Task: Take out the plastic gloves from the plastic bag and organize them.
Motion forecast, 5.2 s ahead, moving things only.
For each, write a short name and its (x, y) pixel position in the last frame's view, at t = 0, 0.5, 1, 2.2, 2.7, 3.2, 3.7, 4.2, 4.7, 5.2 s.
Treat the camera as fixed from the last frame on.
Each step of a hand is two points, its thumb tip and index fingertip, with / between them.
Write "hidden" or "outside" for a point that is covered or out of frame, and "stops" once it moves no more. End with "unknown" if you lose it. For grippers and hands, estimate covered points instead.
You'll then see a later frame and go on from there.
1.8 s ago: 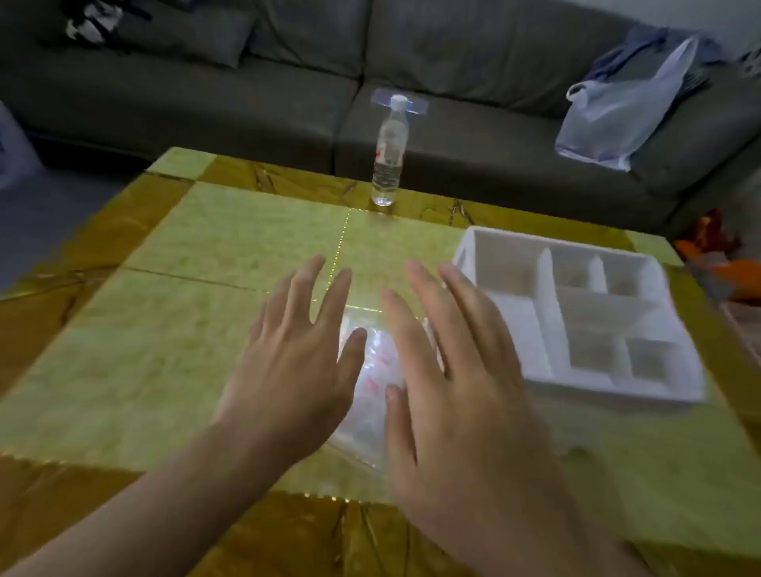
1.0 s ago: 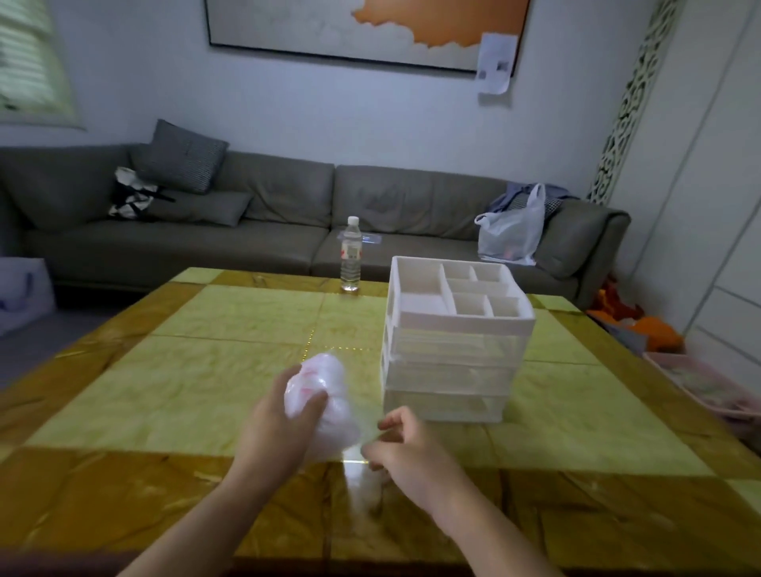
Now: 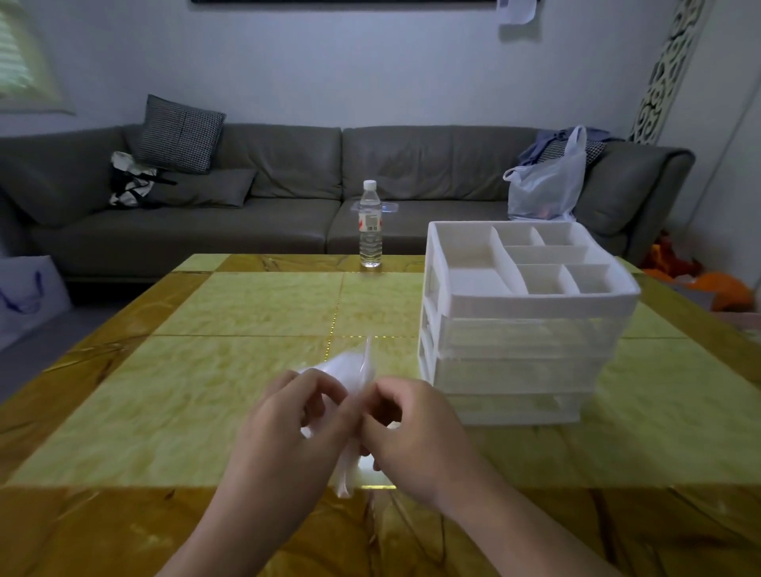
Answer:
clear zip bag with red seal: (342, 399) (333, 395) (345, 400) (347, 406) (347, 406) (347, 406) (347, 406) (296, 417) (309, 413) (294, 387)
white plastic drawer organizer: (520, 325) (520, 325) (520, 325) (520, 325) (540, 331) (506, 292) stops
clear plastic drawer: (526, 333) (526, 333) (526, 333) (568, 370) (666, 405) (607, 433) (528, 426) stops
bundle of translucent plastic gloves: hidden (337, 398) (339, 400) hidden hidden hidden hidden (319, 417) (341, 417) (411, 364)
left hand: (362, 399)/(350, 414) (274, 369)/(279, 387) (366, 445)/(340, 367) (437, 320)/(417, 289) (503, 294)/(481, 285) (472, 264)/(455, 256) (318, 370)/(321, 357) (297, 383)/(287, 361) (306, 387)/(308, 358) (295, 367)/(292, 335)
right hand: (355, 409)/(360, 427) (400, 380)/(403, 401) (406, 397)/(412, 406) (566, 361)/(548, 389) (632, 409)/(617, 434) (574, 438)/(564, 469) (486, 503)/(475, 522) (328, 422)/(337, 413) (340, 424)/(351, 419) (430, 385)/(437, 361)

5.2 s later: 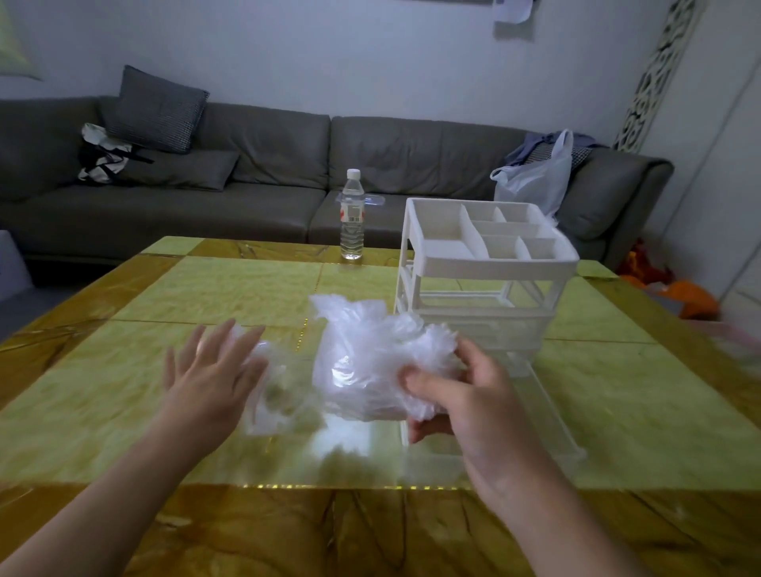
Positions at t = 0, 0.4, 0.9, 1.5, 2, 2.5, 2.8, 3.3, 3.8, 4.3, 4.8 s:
clear zip bag with red seal: (256, 381) (215, 346) stops
bundle of translucent plastic gloves: (378, 360) (298, 340) (256, 371) (219, 371) (207, 404) (138, 425) stops
translucent plastic glove: hidden hidden hidden hidden (306, 375) (362, 358) (332, 390) (397, 383) (314, 369) (320, 364) (328, 378)
translucent plastic glove: hidden hidden hidden hidden hidden hidden hidden (318, 390) (384, 485) stops
left hand: (259, 359)/(260, 325) (344, 343)/(352, 347) (290, 371)/(303, 366) (193, 337)/(220, 355) (198, 363)/(185, 383) (353, 407)/(332, 397) (315, 378)/(340, 398) (284, 349)/(324, 369) (329, 398)/(361, 387) (297, 376)/(330, 363) (332, 410)/(352, 394)
right hand: (397, 383)/(406, 358) (352, 402)/(365, 366) (291, 404)/(318, 376) (347, 360)/(331, 368) (322, 361)/(319, 370) (344, 349)/(363, 355) (335, 375)/(347, 364) (409, 337)/(407, 347) (367, 417)/(319, 358) (349, 383)/(356, 388) (351, 392)/(359, 388)

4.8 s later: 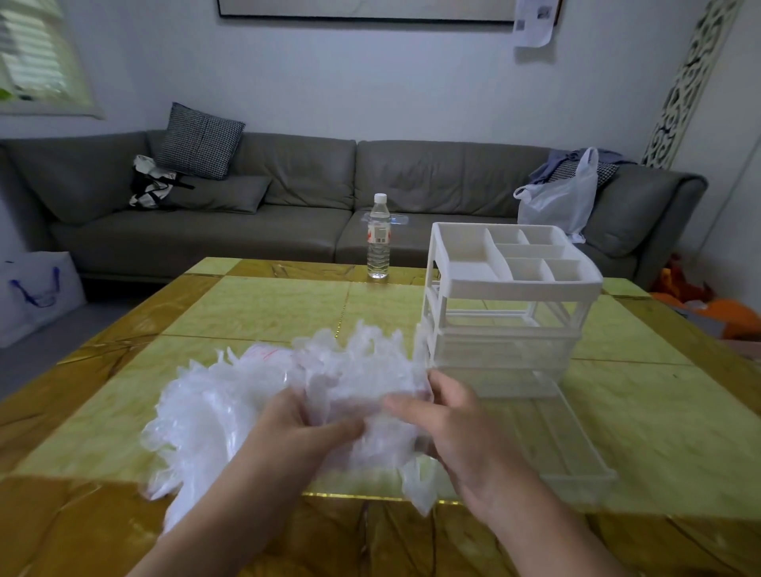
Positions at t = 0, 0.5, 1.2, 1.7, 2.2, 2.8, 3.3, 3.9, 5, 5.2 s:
translucent plastic glove: (363, 393) (386, 386) (370, 386) (384, 409) (396, 400) (378, 381) (384, 383) (374, 387) (302, 343) (306, 345)
translucent plastic glove: (416, 485) (416, 485) (416, 485) (416, 485) (416, 485) (416, 485) (416, 485) (416, 485) (416, 485) (371, 436)
left hand: (368, 422)/(386, 407) (353, 396)/(376, 405) (318, 386)/(335, 374) (389, 438)/(388, 433) (377, 436)/(366, 418) (358, 414)/(347, 400) (361, 423)/(351, 399) (326, 371)/(347, 387) (302, 382)/(297, 390) (302, 383)/(306, 385)
right hand: (384, 406)/(391, 403) (426, 361)/(421, 369) (410, 375)/(406, 388) (419, 358)/(440, 406) (476, 348)/(462, 369) (448, 360)/(429, 384) (434, 353)/(423, 394) (390, 414)/(378, 420) (411, 520)/(414, 489) (409, 451)/(393, 450)

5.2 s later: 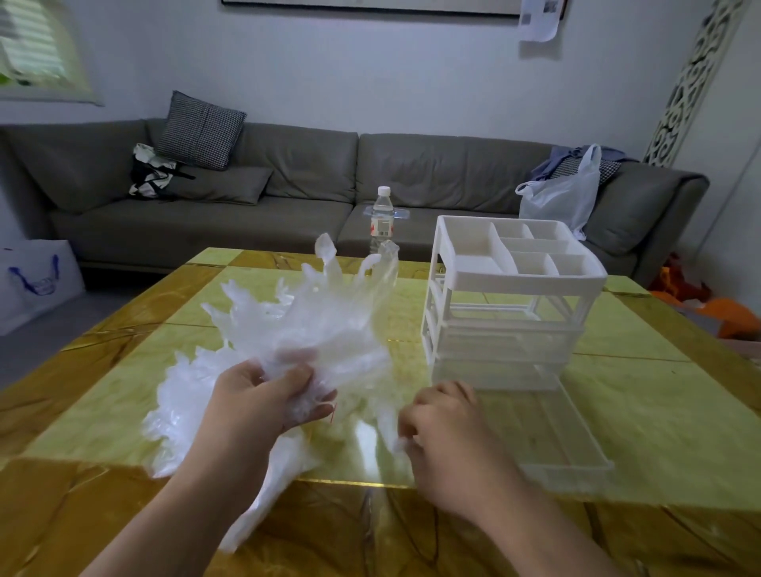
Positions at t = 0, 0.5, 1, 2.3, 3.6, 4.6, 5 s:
translucent plastic glove: (315, 333) (349, 322) (472, 337) (599, 398) (574, 408) stops
translucent plastic glove: (378, 422) (367, 443) (367, 443) (367, 443) (367, 443) (383, 378) (401, 391)
left hand: (309, 370)/(314, 372) (348, 374)/(365, 387) (377, 380)/(386, 376) (518, 451)/(495, 399) (483, 402)/(493, 368) (358, 408)/(377, 398) (364, 423)/(389, 411)
right hand: (413, 439)/(398, 438) (377, 369)/(371, 388) (458, 363)/(453, 379) (563, 406)/(557, 402) (537, 406)/(526, 392) (415, 408)/(421, 406) (413, 406)/(410, 408)

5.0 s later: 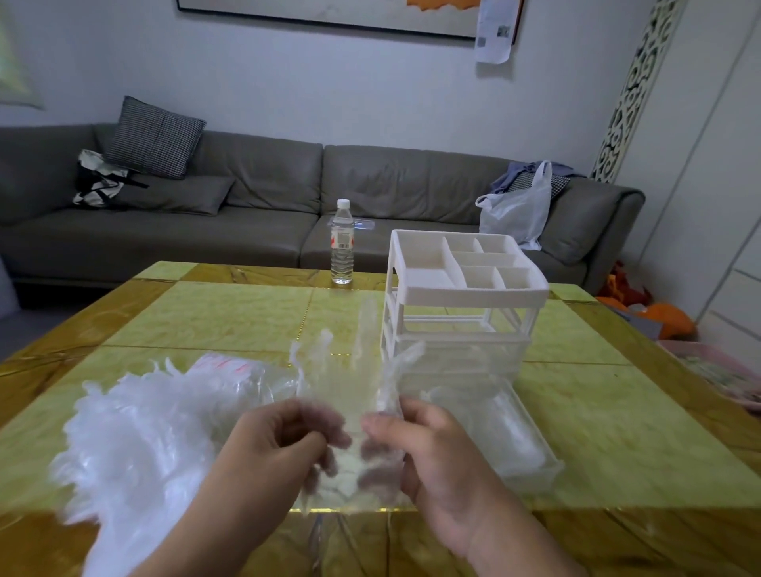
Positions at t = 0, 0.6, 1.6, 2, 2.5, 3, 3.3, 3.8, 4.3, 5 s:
translucent plastic glove: (351, 410) (347, 427) (356, 432) (345, 427) (335, 427) (356, 402) (327, 414) (305, 380) (346, 391) (421, 380)
left hand: (309, 448)/(334, 434) (309, 412)/(321, 425) (306, 403)/(319, 416) (300, 397)/(313, 417) (272, 390)/(296, 405) (305, 387)/(266, 440) (321, 373)/(359, 400) (293, 399)/(298, 357) (273, 372)/(292, 380) (312, 396)/(309, 395)
right hand: (357, 428)/(355, 429) (369, 415)/(375, 428) (419, 385)/(434, 398) (406, 377)/(382, 405) (363, 427)/(368, 435) (408, 397)/(405, 386) (346, 468)/(330, 453) (360, 421)/(383, 412) (401, 405)/(408, 409) (469, 381)/(477, 384)

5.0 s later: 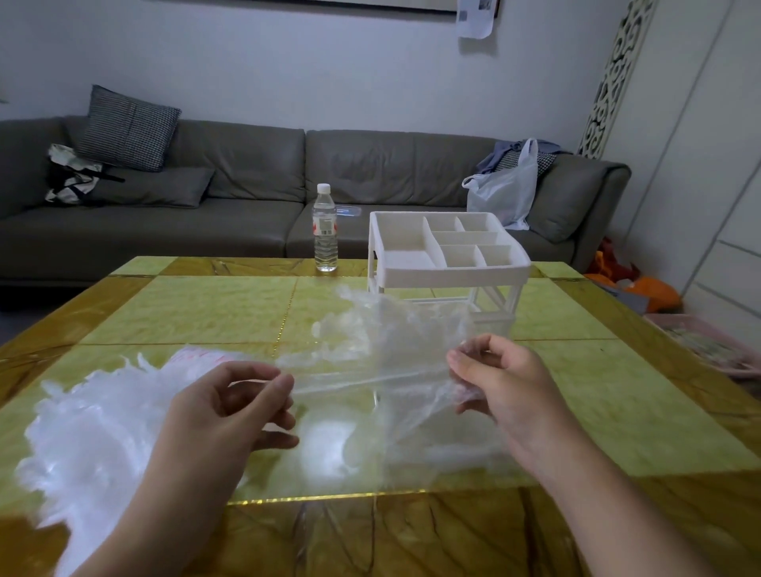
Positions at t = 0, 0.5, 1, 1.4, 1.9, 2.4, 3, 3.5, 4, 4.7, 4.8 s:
bundle of translucent plastic gloves: (101, 443) (101, 443) (101, 443) (101, 443) (101, 443) (101, 443) (101, 443) (138, 451) (186, 452) (193, 470) (190, 468)
translucent plastic glove: (398, 363) (468, 388) (472, 404) (453, 406) (453, 401) (461, 397) (404, 419) stops
left hand: (285, 385)/(284, 384) (464, 399)/(477, 372) (453, 440)/(422, 379) (451, 440)/(423, 383) (460, 441)/(440, 424) (466, 438)/(411, 378) (314, 420)/(328, 413) (186, 478)/(194, 457) (253, 456)/(262, 437) (261, 456)/(269, 434) (266, 446)/(257, 441)
right hand: (450, 362)/(458, 364) (496, 390)/(496, 391) (503, 405)/(500, 381) (469, 403)/(455, 385) (451, 440)/(463, 389) (456, 439)/(463, 391) (445, 399)/(419, 410) (293, 485)/(265, 500) (264, 433)/(259, 440) (290, 456)/(281, 450) (306, 440)/(296, 445)

